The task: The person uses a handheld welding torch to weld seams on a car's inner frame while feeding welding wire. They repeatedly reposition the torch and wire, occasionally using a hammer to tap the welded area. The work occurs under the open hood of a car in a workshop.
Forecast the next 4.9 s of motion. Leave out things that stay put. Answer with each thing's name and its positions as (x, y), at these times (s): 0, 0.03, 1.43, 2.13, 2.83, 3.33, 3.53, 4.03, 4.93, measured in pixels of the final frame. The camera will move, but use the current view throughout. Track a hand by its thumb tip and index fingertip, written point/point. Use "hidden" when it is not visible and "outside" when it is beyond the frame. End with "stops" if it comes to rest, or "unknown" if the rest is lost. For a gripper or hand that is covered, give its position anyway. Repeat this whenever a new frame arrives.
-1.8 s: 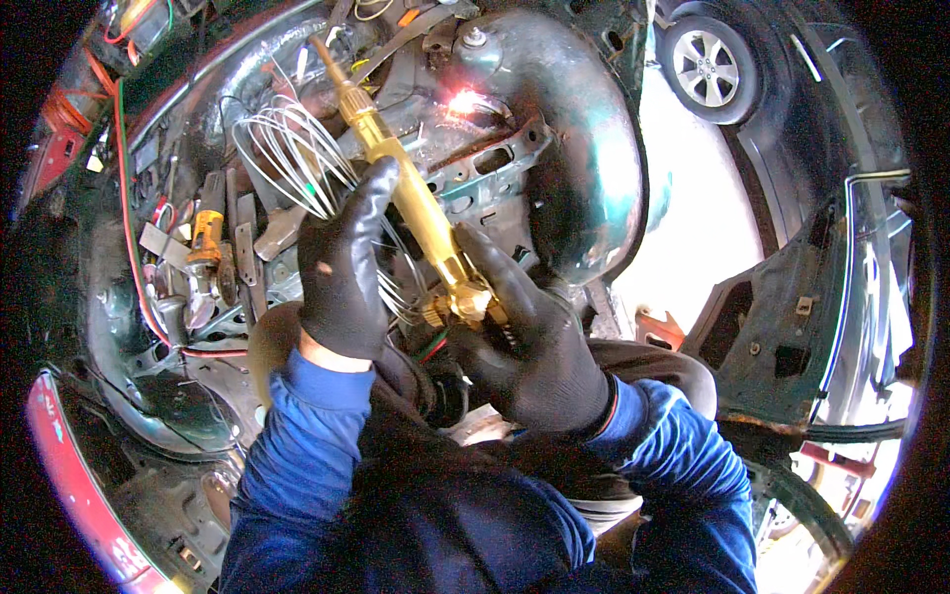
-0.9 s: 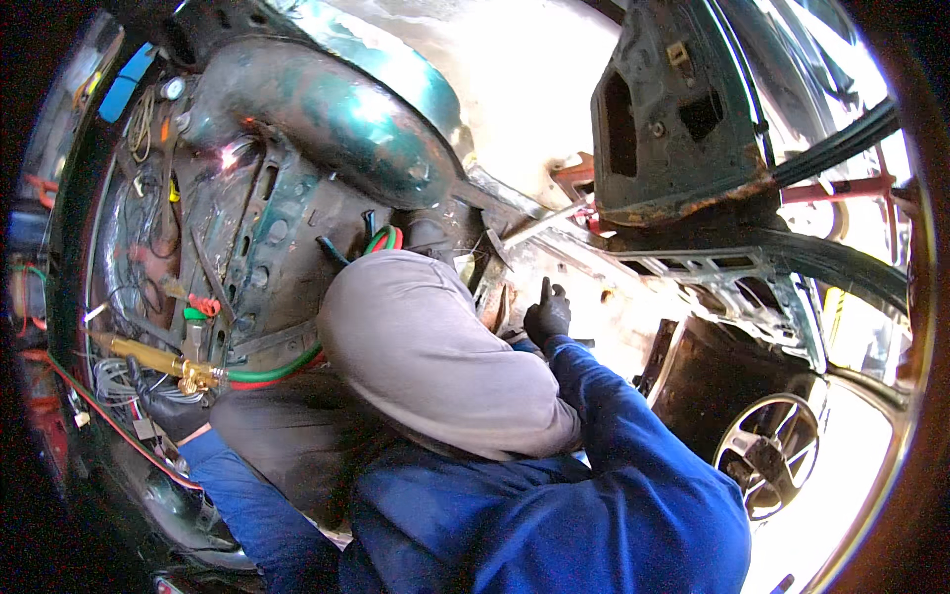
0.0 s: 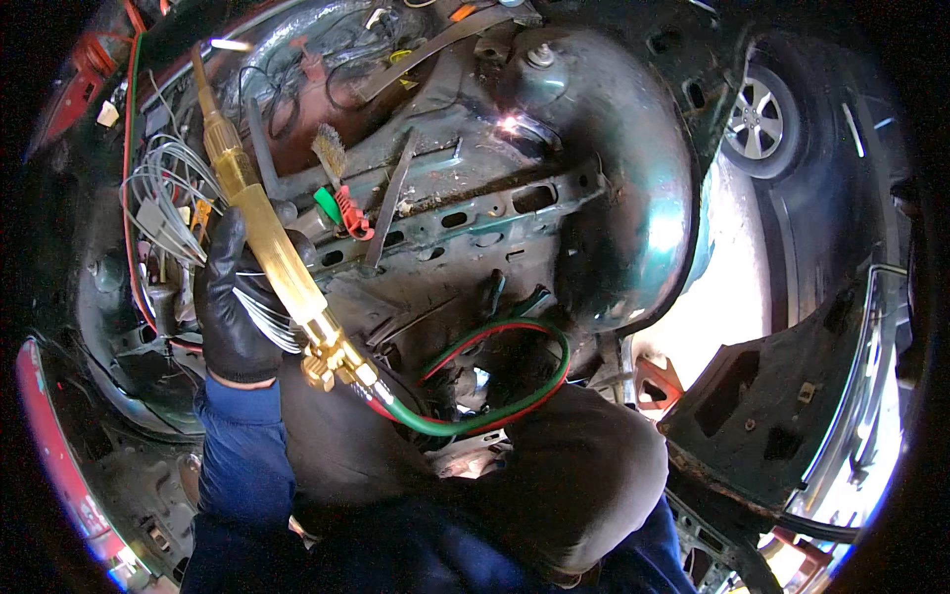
small pointed steel hammer: hidden hidden (504, 136) (518, 182) (521, 145) (512, 135) (506, 150) (506, 140) (519, 140)
right hand: (633, 392)/(641, 385) (643, 393)/(649, 386) (559, 184)/(549, 160) (585, 202)/(575, 184) (578, 139)/(559, 115) (576, 135)/(554, 112) (568, 139)/(544, 114) (584, 144)/(557, 115) (607, 157)/(588, 128)

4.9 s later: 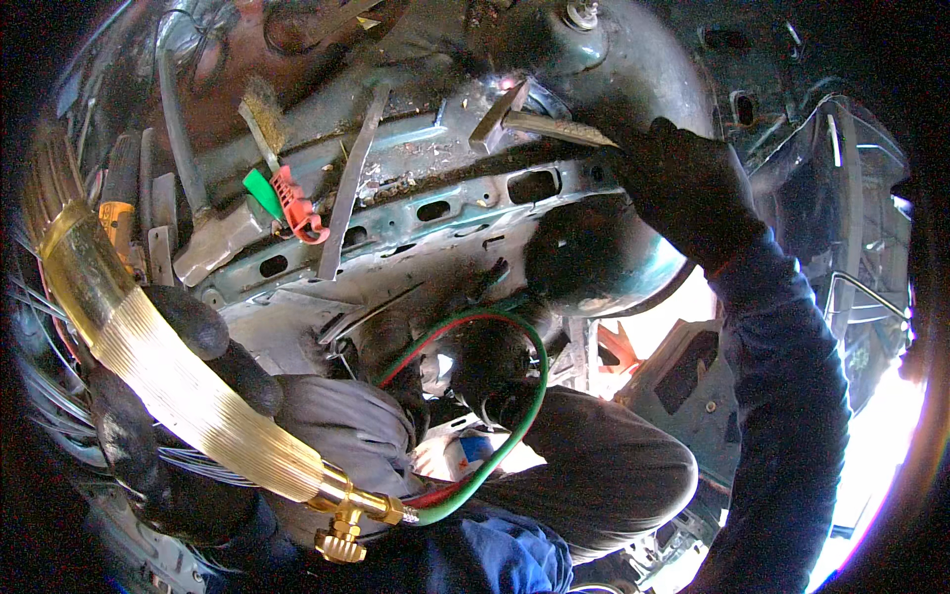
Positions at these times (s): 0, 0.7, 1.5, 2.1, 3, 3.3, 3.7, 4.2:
brass welding torch with hoses: hidden (365, 305) (505, 280) (485, 244) (482, 222) (488, 220) (484, 224) (492, 227)
coil of silver welding wire: hidden (219, 226) (505, 246) (494, 212) (486, 191) (490, 189) (489, 192) (497, 195)
small pointed steel hammer: (540, 126) (605, 350) (597, 359) (584, 354) stops
right hand: (647, 169)/(632, 130) (644, 404)/(646, 403) (639, 407)/(643, 400) (630, 402)/(638, 392) stops

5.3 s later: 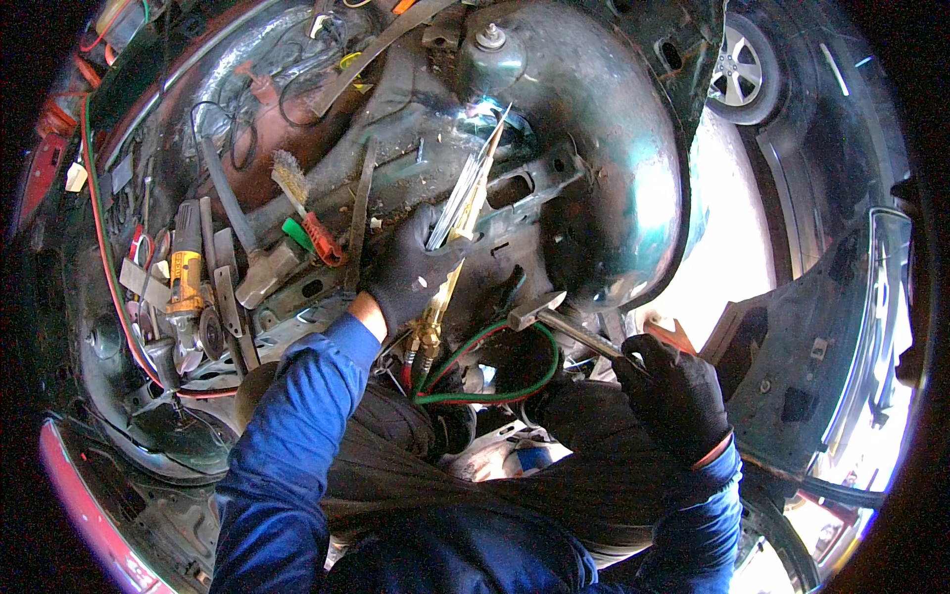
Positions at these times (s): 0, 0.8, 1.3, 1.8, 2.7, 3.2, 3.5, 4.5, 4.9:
brass welding torch with hoses: (463, 230) (468, 232) (370, 238) (269, 259) (281, 255) (266, 269) (239, 280) (206, 431) (249, 371)
coil of silver welding wire: (456, 203) (465, 205) (290, 192) (167, 245) (171, 252) (159, 266) (133, 282) (79, 422) (133, 357)
small pointed steel hammer: (570, 328) (573, 330) (558, 275) (516, 167) (506, 135) (508, 143) (530, 160) hidden hidden
left hand: (467, 244)/(458, 225) (475, 244)/(465, 223) (354, 246)/(354, 227) (242, 282)/(250, 248) (252, 268)/(267, 246) (229, 282)/(244, 257) (208, 317)/(185, 272) (142, 432)/(150, 376) (199, 375)/(204, 332)
right hand: (625, 369)/(633, 358) (622, 372)/(633, 358) (627, 331)/(626, 314) (615, 197)/(587, 162) (604, 174)/(563, 138) (594, 174)/(559, 137) (621, 206)/(595, 167) (669, 418)/(673, 405) (551, 287)/(532, 228)

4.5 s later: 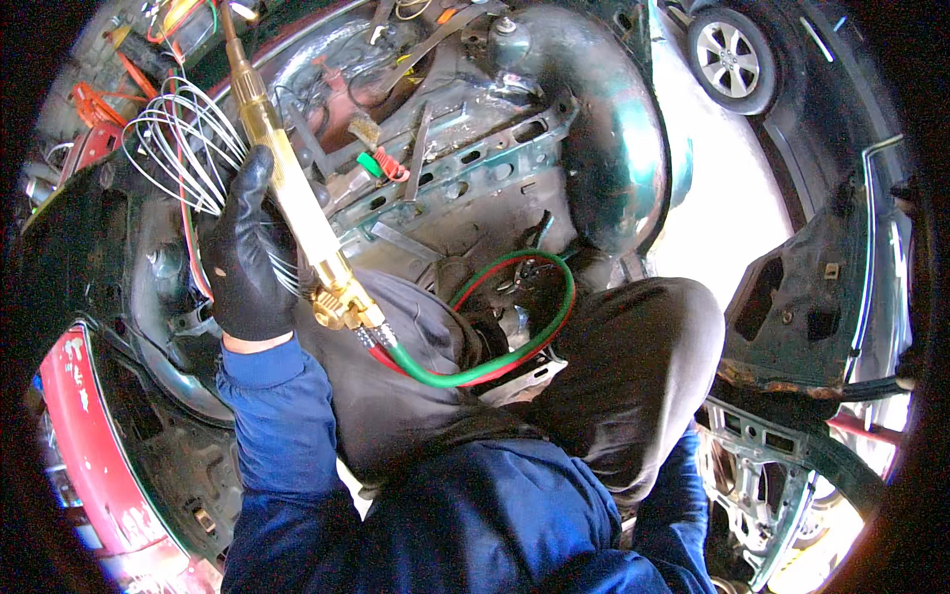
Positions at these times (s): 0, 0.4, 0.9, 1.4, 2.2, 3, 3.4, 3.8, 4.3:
brass welding torch with hoses: (292, 193) (331, 186) (337, 168) (338, 170) (340, 157) (357, 151) (355, 150) (344, 174) (362, 158)
coil of silver welding wire: (193, 156) (241, 166) (241, 154) (241, 160) (252, 153) (269, 143) (274, 145) (261, 157) (275, 144)
red-handled wire brush: (377, 151) (377, 151) (374, 149) (444, 105) (528, 89) (501, 79) (442, 86) (496, 106) (471, 91)
left hand: (248, 169)/(269, 147) (295, 176)/(302, 164) (321, 170)/(311, 161) (326, 165)/(305, 157) (343, 156)/(331, 159) (337, 151)/(340, 160) (341, 153)/(338, 159) (322, 170)/(331, 178) (344, 155)/(333, 156)
right hand: (694, 347)/(697, 337) (549, 154)/(532, 120) (380, 171)/(385, 139) (465, 125)/(478, 117) (569, 103)/(570, 97) (510, 104)/(521, 103) (458, 104)/(465, 102) (499, 137)/(498, 131) (477, 103)/(488, 107)

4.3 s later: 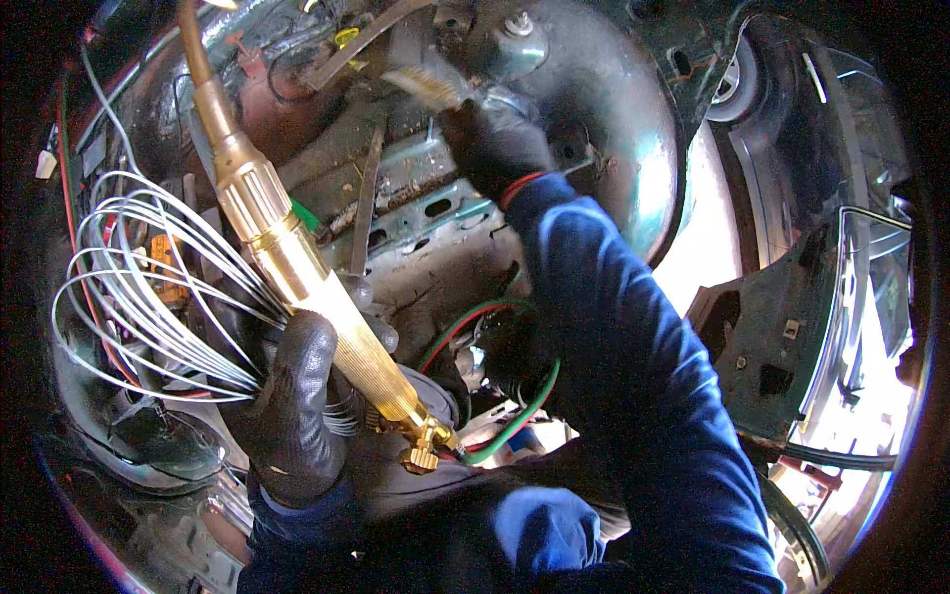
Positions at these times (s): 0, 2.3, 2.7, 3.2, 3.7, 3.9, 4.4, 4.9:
brass welding torch with hoses: (312, 297) (392, 467) (523, 402) (545, 219) (634, 181) (632, 175) (603, 203) (557, 249)
coil of silver welding wire: (163, 294) (202, 509) (317, 341) (429, 178) (453, 182) (458, 187) (454, 174) (448, 146)
red-handled wire brush: (445, 101) hidden hidden (486, 298) stops
left hand: (288, 321)/(260, 275) (364, 506)/(352, 426) (503, 382)/(475, 327) (501, 221)/(503, 220) (468, 192)/(480, 205) (466, 200)/(479, 209) (463, 221)/(466, 196) (451, 173)/(453, 170)
right hand: (458, 127)/(469, 129) (536, 363)/(535, 330) (620, 508)/(572, 434) (588, 385)/(583, 327) (654, 339)/(661, 289) (642, 319)/(668, 255) (620, 335)/(648, 267) (561, 364)/(586, 311)

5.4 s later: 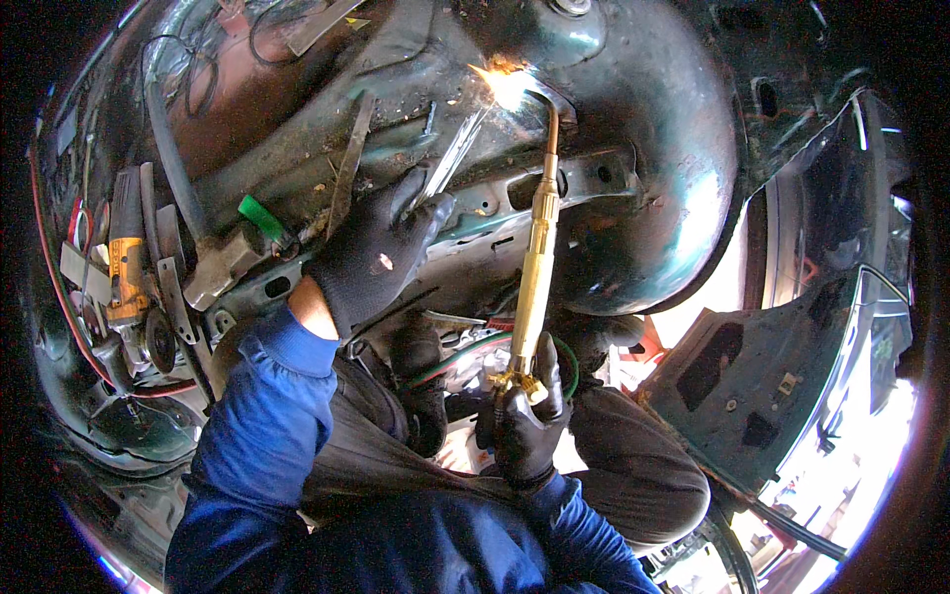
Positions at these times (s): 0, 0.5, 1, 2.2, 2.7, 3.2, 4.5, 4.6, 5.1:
brass welding torch with hoses: (537, 267) (521, 250) (523, 251) (516, 263) (510, 265) (511, 255) (512, 248) stops
left hand: (443, 212)/(442, 174) (445, 204)/(442, 177) (444, 195)/(445, 180) (439, 203)/(438, 182) (443, 195)/(443, 163) stops
right hand: (504, 392)/(543, 337) (479, 376)/(515, 328) (485, 375)/(522, 326) (505, 404)/(515, 350) (485, 393)/(500, 348) (491, 366)/(506, 326) (493, 360)/(502, 319) (496, 357)/(495, 322) (480, 364)/(499, 319)

